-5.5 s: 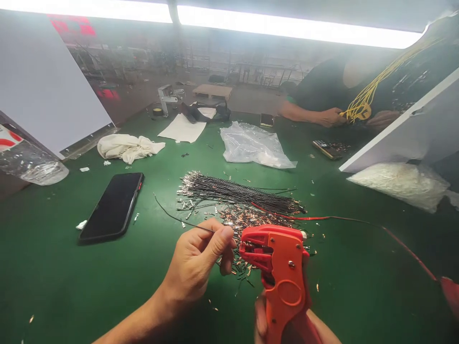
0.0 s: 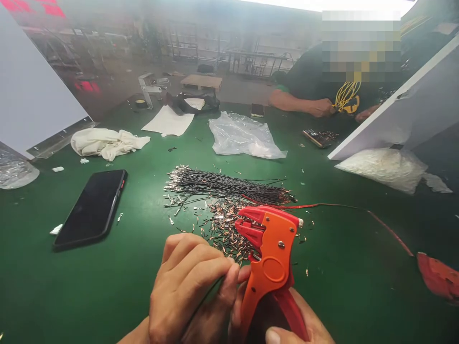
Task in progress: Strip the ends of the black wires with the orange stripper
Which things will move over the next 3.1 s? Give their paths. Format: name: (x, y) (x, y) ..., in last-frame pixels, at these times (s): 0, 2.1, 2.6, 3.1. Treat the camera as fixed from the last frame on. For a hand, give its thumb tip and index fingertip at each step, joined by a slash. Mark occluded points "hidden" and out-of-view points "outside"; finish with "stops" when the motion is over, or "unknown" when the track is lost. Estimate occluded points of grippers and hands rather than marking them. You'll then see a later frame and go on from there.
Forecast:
left hand: (224, 267)/(234, 277) (209, 241)/(210, 266) (211, 239)/(213, 262) (213, 235)/(212, 258)

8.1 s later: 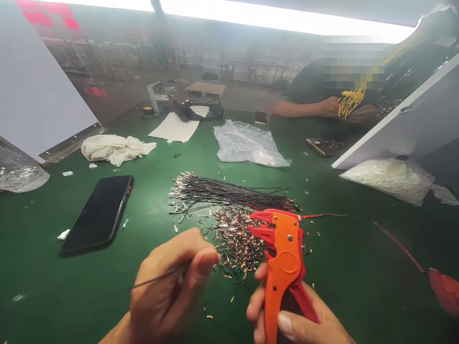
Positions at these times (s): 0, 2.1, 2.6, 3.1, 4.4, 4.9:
orange wire stripper: (285, 250) hidden hidden hidden hidden (287, 270)
thin black wire: (147, 282) (254, 306) (253, 306) (182, 298) (191, 224) (187, 228)
left hand: (206, 254)/(214, 280) (243, 317)/outside (240, 305)/outside (223, 265)/(224, 308) (216, 220)/(215, 241) (220, 228)/(218, 246)

